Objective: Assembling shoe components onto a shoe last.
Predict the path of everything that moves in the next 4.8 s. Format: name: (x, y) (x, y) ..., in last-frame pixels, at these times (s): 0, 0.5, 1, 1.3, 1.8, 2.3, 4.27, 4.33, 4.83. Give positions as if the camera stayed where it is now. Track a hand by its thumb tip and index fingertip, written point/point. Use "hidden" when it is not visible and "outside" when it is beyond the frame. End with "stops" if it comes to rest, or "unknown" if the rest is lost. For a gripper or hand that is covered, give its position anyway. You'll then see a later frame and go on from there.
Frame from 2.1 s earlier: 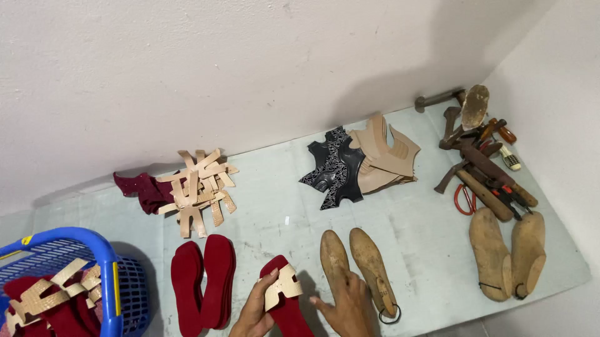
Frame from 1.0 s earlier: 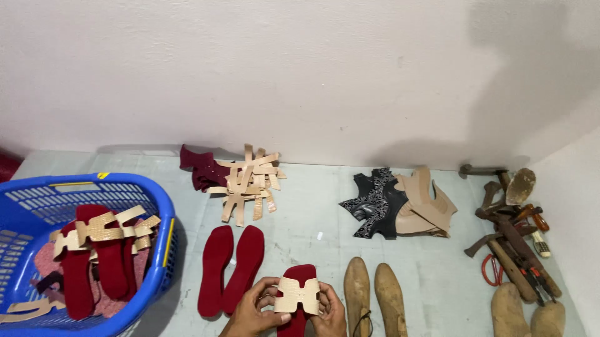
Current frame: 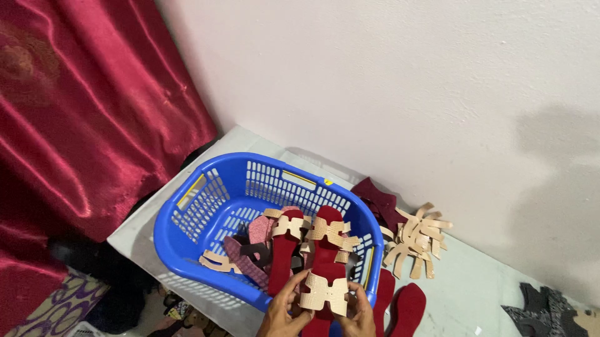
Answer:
red sandal with beige H-strap: (323, 301) (292, 239) (282, 247) (282, 249) (289, 250) stops
red insole: (408, 311) (408, 311) (408, 311) (408, 311) (408, 311) (408, 311) (388, 331) (393, 331) outside
left hand: (312, 313)/(306, 270) (282, 231)/(277, 197) (276, 241)/(271, 214) (276, 245)/(267, 215) (294, 262)/(286, 232) outside outside outside outside
right hand: (331, 307)/(340, 284) (300, 230)/(308, 208) (291, 249)/(305, 219) (292, 256)/(304, 223) (321, 288)/(318, 260) outside outside outside outside

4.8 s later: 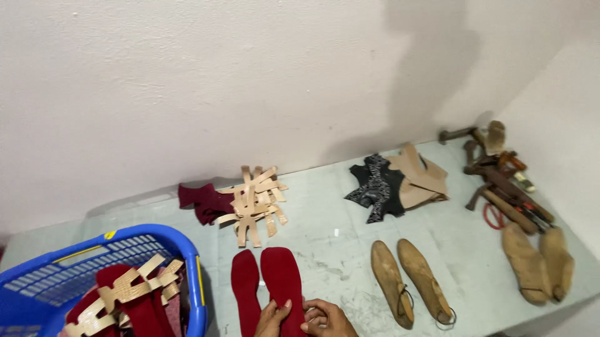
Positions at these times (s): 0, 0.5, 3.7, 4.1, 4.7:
red insole: (285, 292) (321, 304) hidden (279, 229) (257, 224)
wooden shoe last: (392, 283) (392, 283) hidden (307, 244) (285, 236)
left hand: (290, 300)/(295, 296) (322, 320)/(324, 311) unknown
right hand: (305, 325)/(303, 310) outside/(362, 334) unknown

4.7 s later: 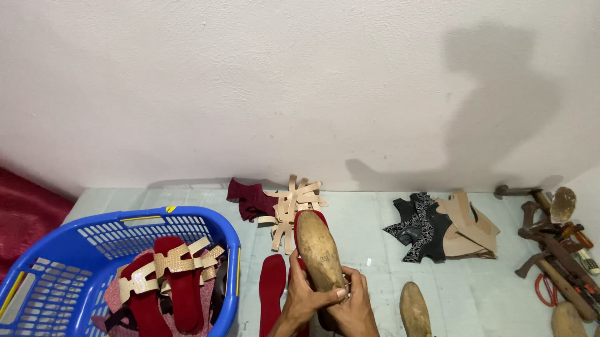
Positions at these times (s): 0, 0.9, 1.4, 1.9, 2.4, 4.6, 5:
red insole: (299, 243) (303, 203) (309, 200) (304, 208) (274, 202) hidden (349, 272)
wooden shoe last: (320, 260) (324, 255) (329, 253) (320, 256) (290, 247) hidden (334, 298)
left hand: (343, 290)/(303, 247) (345, 271)/(298, 245) (343, 263)/(306, 239) (326, 258)/(298, 242) (305, 268)/(270, 234) unknown
right hand: (323, 294)/(342, 270) (340, 300)/(366, 268) (340, 298)/(370, 265) (331, 303)/(361, 266) (349, 300)/(353, 294) (359, 281)/(357, 266) (343, 285)/(345, 274)

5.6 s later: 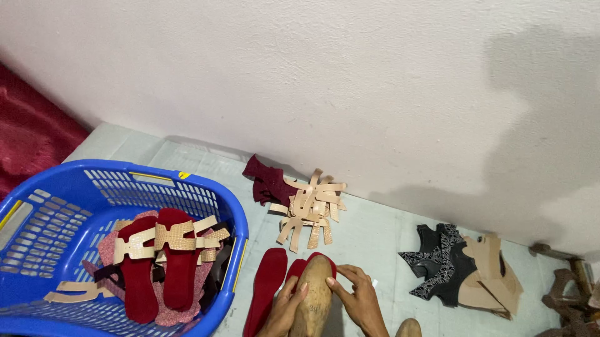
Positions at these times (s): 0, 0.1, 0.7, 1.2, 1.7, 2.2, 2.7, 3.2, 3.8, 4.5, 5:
red insole: (331, 268) (296, 266) (316, 276) (294, 274) (299, 257) (324, 265) (341, 278) (341, 290) (345, 295) (377, 326) outside
wooden shoe last: (314, 298) (308, 295) (301, 291) (303, 292) (307, 284) (327, 313) (338, 334) outside outside outside outside
beige H-shaped strap: (295, 222) (295, 222) (295, 222) (310, 217) (349, 239) (326, 299) (328, 305) (329, 311) (329, 317) outside outside
left hand: (306, 286)/(309, 284) (297, 282)/(295, 280) (291, 303)/(290, 292) (296, 300)/(292, 295) (306, 283)/(294, 274) (325, 308)/(321, 291) (332, 328)/(326, 295) (324, 315)/(331, 309) (323, 324)/(332, 314) (274, 301)/(307, 293) outside
right hand: (328, 280)/(334, 272) (327, 268)/(332, 257) (300, 226)/(302, 214) (299, 219)/(306, 217) (351, 246)/(364, 221) (339, 300)/(337, 286) (343, 315)/(356, 284) (338, 336)/(348, 306) outside/(344, 314) outside/(377, 330) outside

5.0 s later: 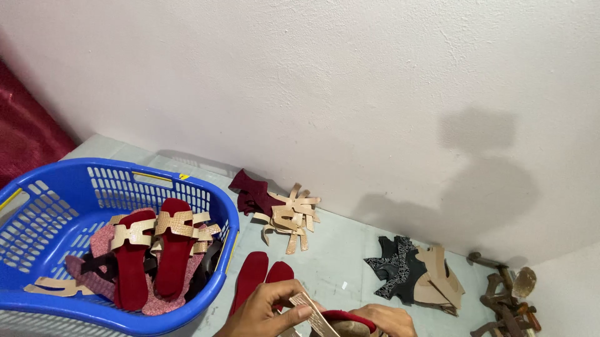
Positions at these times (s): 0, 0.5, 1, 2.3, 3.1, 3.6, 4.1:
red insole: (349, 317) (350, 333) hidden (346, 300) (318, 308) (324, 313) (326, 334)
wooden shoe last: (349, 330) hidden hidden (342, 312) (328, 324) (325, 323) outside
beige H-shaped strap: (315, 316) (317, 327) (323, 331) (353, 330) (299, 317) (266, 309) (271, 326)
left hand: (310, 311)/(314, 310) (317, 321)/(319, 324) outside (340, 321)/(331, 301) unknown
right hand: (359, 323)/(351, 315) outside/(349, 327) outside/(356, 336) (345, 326)/(355, 296) outside outside outside/(330, 288)

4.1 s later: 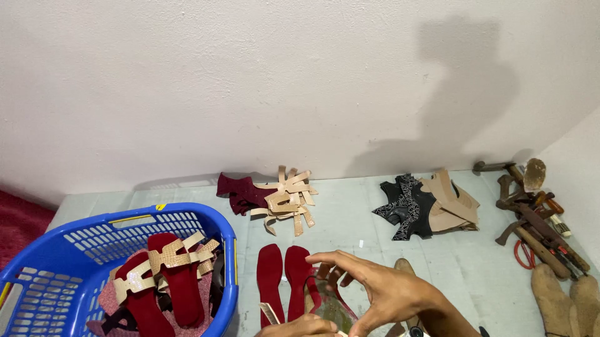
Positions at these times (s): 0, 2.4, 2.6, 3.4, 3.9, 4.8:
red insole: (325, 301) (331, 297) (330, 291) (344, 251) (369, 261) (399, 271)
wooden shoe last: (330, 312) hidden hidden (347, 264) (374, 278) (392, 283)
beige H-shaped strap: (270, 315) hidden (347, 305) (342, 287) (381, 268) (385, 290)
right hand: outside/(310, 259) (359, 326)/(357, 276) (357, 317)/(360, 264) (350, 277)/(347, 246) (398, 254)/(372, 229) (386, 281)/(373, 262)

